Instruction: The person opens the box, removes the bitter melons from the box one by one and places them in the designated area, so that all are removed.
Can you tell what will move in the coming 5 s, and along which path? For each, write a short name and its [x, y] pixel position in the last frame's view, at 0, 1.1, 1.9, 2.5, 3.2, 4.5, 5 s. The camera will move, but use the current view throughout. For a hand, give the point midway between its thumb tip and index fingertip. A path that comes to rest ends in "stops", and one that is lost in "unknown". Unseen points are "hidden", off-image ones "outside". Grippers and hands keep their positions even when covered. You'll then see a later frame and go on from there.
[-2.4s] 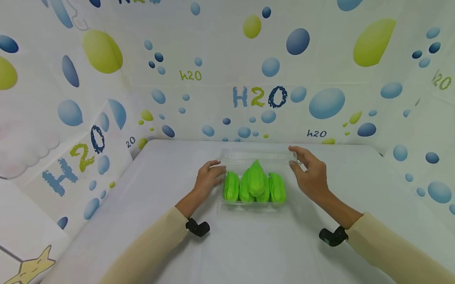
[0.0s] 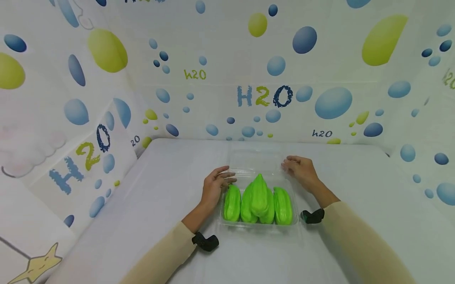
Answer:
right hand: [281, 159] [293, 162] [267, 173] [257, 180] [251, 185] [248, 177] [252, 175]

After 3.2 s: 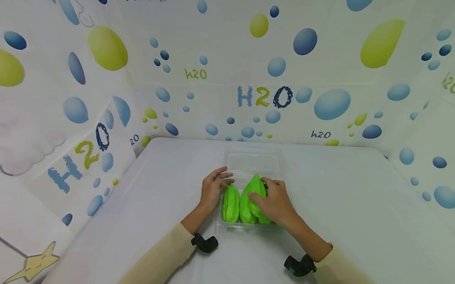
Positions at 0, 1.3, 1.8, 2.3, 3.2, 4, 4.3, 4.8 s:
green bitter melon: [257, 196] [256, 190] [260, 189] [269, 183] [285, 173] [296, 171] [298, 174] [300, 176]
right hand: [251, 185] [247, 177] [251, 176] [260, 170] [276, 162] [288, 159] [290, 162] [294, 165]

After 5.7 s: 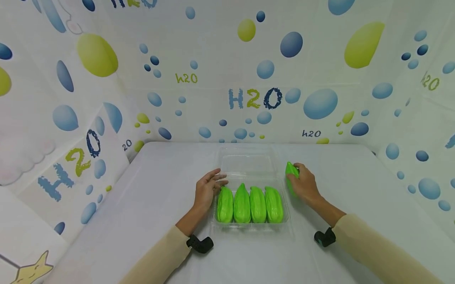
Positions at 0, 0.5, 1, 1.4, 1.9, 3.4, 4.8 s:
right hand: [287, 168] [286, 172] [286, 171] [288, 170] [286, 165] [265, 175] [257, 183]

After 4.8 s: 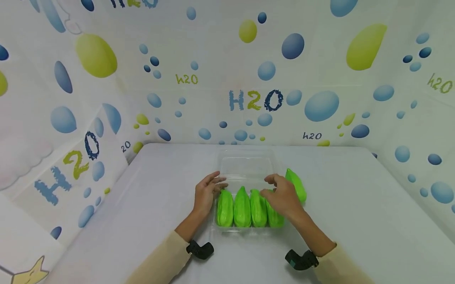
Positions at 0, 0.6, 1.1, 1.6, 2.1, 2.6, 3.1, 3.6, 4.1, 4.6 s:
green bitter melon: [275, 209] [275, 209] [273, 206] [273, 206] [273, 205] [272, 205] [272, 205] [271, 203] [269, 195] [268, 192]
right hand: [257, 186] [260, 190] [262, 195] [261, 189] [259, 189] [258, 189] [256, 190] [256, 188] [255, 182] [255, 180]

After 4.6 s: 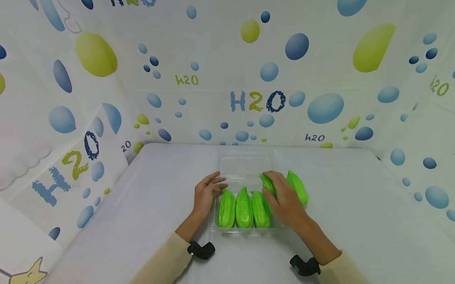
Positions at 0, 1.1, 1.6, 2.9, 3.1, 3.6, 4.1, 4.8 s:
green bitter melon: [271, 193] [279, 187] [287, 183] [309, 176] [311, 175] [318, 174] [318, 175] [316, 179]
right hand: [257, 181] [272, 171] [274, 172] [303, 166] [306, 165] [313, 164] [312, 166] [311, 170]

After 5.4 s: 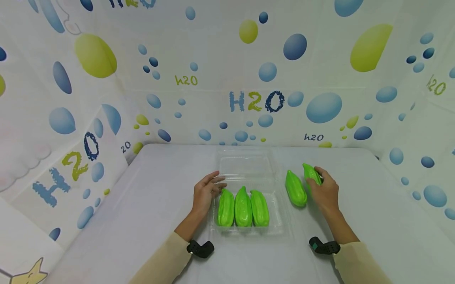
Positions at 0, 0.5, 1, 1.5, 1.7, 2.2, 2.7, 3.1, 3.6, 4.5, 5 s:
right hand: [307, 172] [306, 174] [305, 175] [304, 175] [304, 175] [304, 175] [304, 175] [306, 173] [306, 170] [303, 166] [296, 165]

